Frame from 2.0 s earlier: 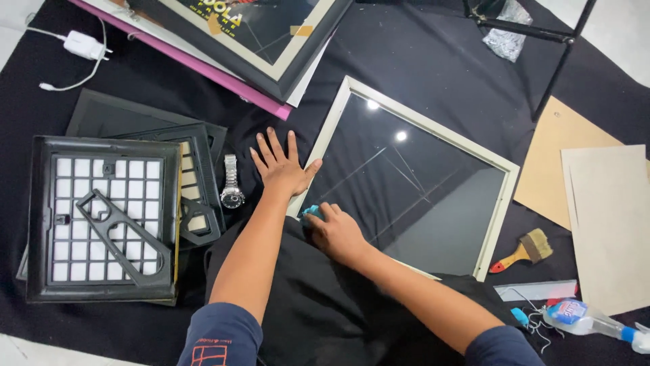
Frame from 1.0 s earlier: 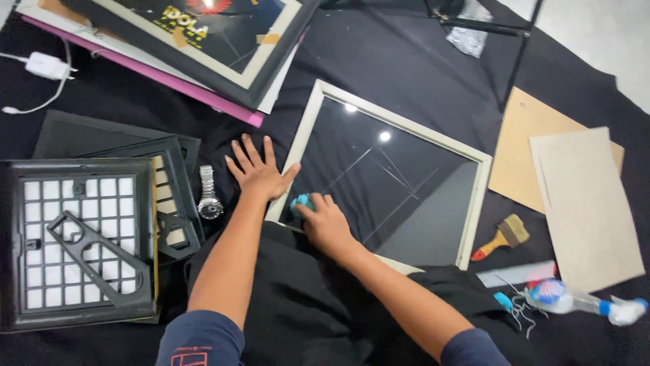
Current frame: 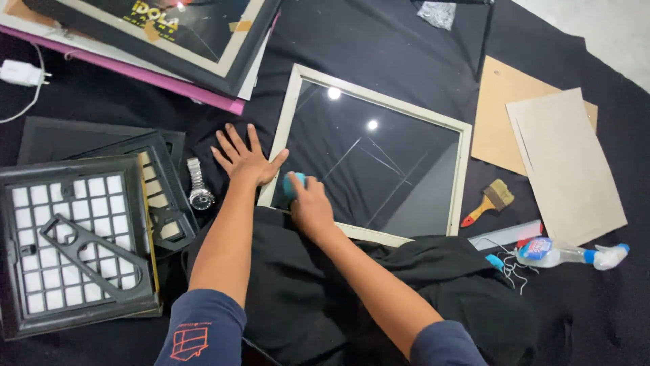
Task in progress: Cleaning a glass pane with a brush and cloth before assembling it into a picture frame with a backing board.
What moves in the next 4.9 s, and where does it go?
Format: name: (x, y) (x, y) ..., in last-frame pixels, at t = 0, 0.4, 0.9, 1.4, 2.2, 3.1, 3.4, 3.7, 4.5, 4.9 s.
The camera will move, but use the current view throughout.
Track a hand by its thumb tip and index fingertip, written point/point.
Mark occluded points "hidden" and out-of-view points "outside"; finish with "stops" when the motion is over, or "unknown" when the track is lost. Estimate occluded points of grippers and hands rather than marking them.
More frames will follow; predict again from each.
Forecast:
blue cleaning cloth: (294, 183) (401, 187) (345, 164) (361, 161) (295, 152) (356, 128) (296, 138) (413, 143) (301, 123) (440, 142)
right hand: (298, 203)/(292, 174) (405, 202)/(409, 186) (346, 178)/(351, 166) (367, 176)/(371, 161) (298, 170)/(295, 147) (357, 137)/(357, 132) (302, 154)/(300, 135) (418, 148)/(422, 138) (308, 139)/(305, 119) (445, 149)/(451, 137)

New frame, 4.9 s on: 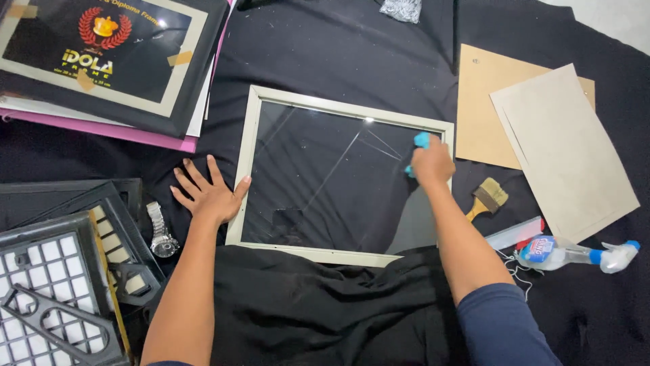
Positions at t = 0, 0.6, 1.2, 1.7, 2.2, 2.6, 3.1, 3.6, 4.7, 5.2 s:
blue cleaning cloth: (419, 145) (407, 209) (473, 204) (466, 199) stops
wooden brush with red tip: (484, 201) (484, 201) (484, 201) (495, 208) (538, 189) (460, 204) (267, 232) (262, 96) (461, 133) (437, 242)
right hand: (425, 152)/(430, 139) (412, 206)/(407, 192) (485, 199)/(493, 183) (468, 210)/(476, 219) (524, 194)/(525, 187) (453, 197)/(451, 186) (276, 222)/(274, 220) (286, 90)/(281, 83) (469, 123)/(469, 120) (448, 239)/(445, 231)

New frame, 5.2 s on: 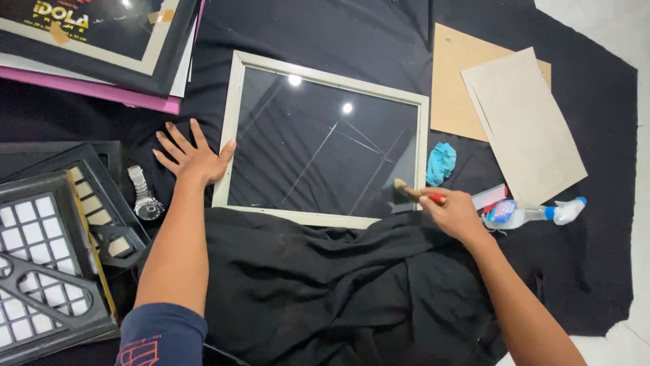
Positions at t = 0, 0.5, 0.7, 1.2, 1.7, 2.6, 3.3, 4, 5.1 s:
wooden brush with red tip: (414, 193) (309, 190) (240, 196) (423, 202) (272, 195) (270, 168) (425, 144) (325, 169) (347, 145)
left hand: (230, 141)/(189, 120) (231, 140)/(190, 121) (222, 139)/(188, 121) (229, 141)/(199, 136) (224, 159)/(182, 139) (227, 147)/(186, 133) (226, 146)/(185, 132) (230, 144)/(185, 134) (227, 149)/(186, 136)
right hand: (424, 200)/(420, 194) (306, 192)/(312, 199) (246, 199)/(246, 195) (436, 193)/(437, 197) (282, 195)/(280, 185) (274, 170)/(274, 165) (434, 144)/(433, 141) (333, 171)/(326, 169) (357, 146)/(354, 145)

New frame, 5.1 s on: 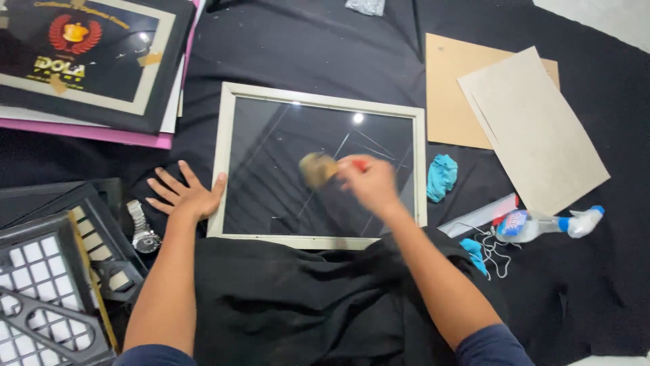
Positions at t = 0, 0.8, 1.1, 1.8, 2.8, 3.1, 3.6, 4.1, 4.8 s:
wooden brush with red tip: (329, 168) (427, 121) (418, 112) (257, 136) (422, 112) (421, 118) (277, 109) (252, 112) (346, 212)
right hand: (343, 166)/(341, 166) (431, 118)/(433, 119) (421, 113)/(423, 111) (265, 124)/(265, 128) (427, 113)/(428, 110) (418, 118)/(424, 123) (273, 113)/(276, 108) (256, 112)/(257, 108) (357, 206)/(354, 202)

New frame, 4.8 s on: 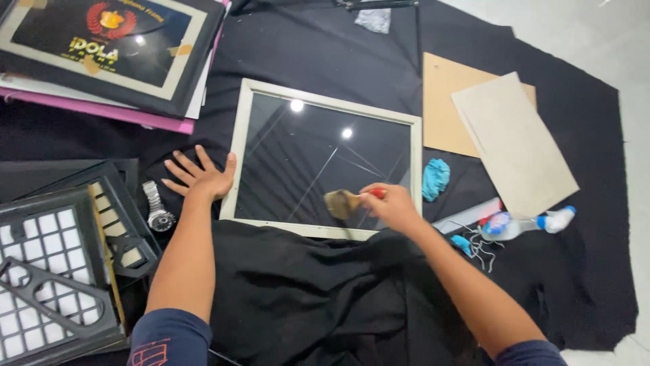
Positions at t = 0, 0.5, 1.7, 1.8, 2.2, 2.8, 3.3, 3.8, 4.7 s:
wooden brush with red tip: (352, 201) (460, 181) (458, 198) stops
off-white paper sheet: (514, 146) (514, 146) (514, 146) (514, 146) (514, 146) (521, 143) (503, 118) (490, 135) (496, 147)
left hand: (232, 155)/(197, 150) (249, 160)/(204, 147) (243, 166)/(230, 161) (244, 167)/(232, 162) (282, 185)/(275, 172) (270, 167)/(259, 158) (263, 162)/(250, 156) (259, 162)/(247, 160) (264, 159)/(256, 162)
right hand: (363, 196)/(360, 193) (458, 187)/(457, 180) (486, 185)/(481, 184) (493, 186)/(487, 184) (505, 185)/(491, 186) (502, 167)/(503, 164) (504, 149)/(500, 148) (488, 169)/(484, 170) (498, 190)/(502, 196)

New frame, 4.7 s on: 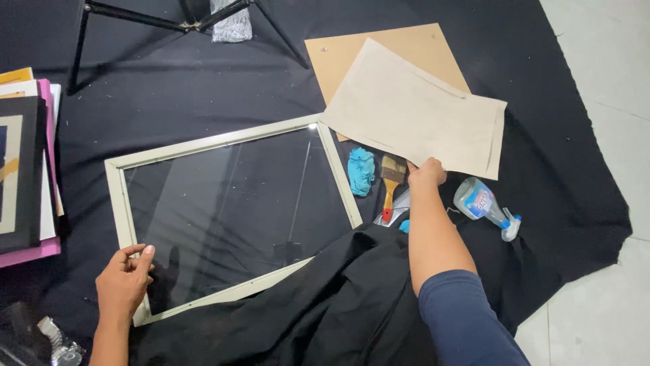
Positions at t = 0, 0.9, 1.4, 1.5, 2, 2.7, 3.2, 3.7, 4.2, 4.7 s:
off-white paper sheet: (414, 112) (382, 89) (255, 199) (247, 213) (236, 221) (239, 214) (223, 242) (239, 217) (228, 214) (221, 208)
white picture frame with glass: (234, 213) (234, 213) (234, 213) (234, 213) (234, 213) (234, 213) (229, 228) (241, 214) (229, 212) (222, 208)
left hand: (150, 248)/(148, 250) (155, 246)/(151, 248) (133, 257)/(151, 255) (137, 266)/(139, 259) (133, 276)/(135, 262) (151, 275)/(134, 252) (161, 308)/(110, 272) (169, 315)/(117, 280) (152, 292)/(107, 276) (141, 280)/(102, 276)
right hand: (432, 157)/(440, 160) (420, 144)/(422, 143) (316, 219)/(323, 208) (306, 237)/(313, 227) (300, 257)/(312, 248) (325, 268)/(313, 262) (332, 271)/(329, 244) (352, 231)/(367, 213) (349, 233)/(359, 219) (338, 229)/(361, 198)

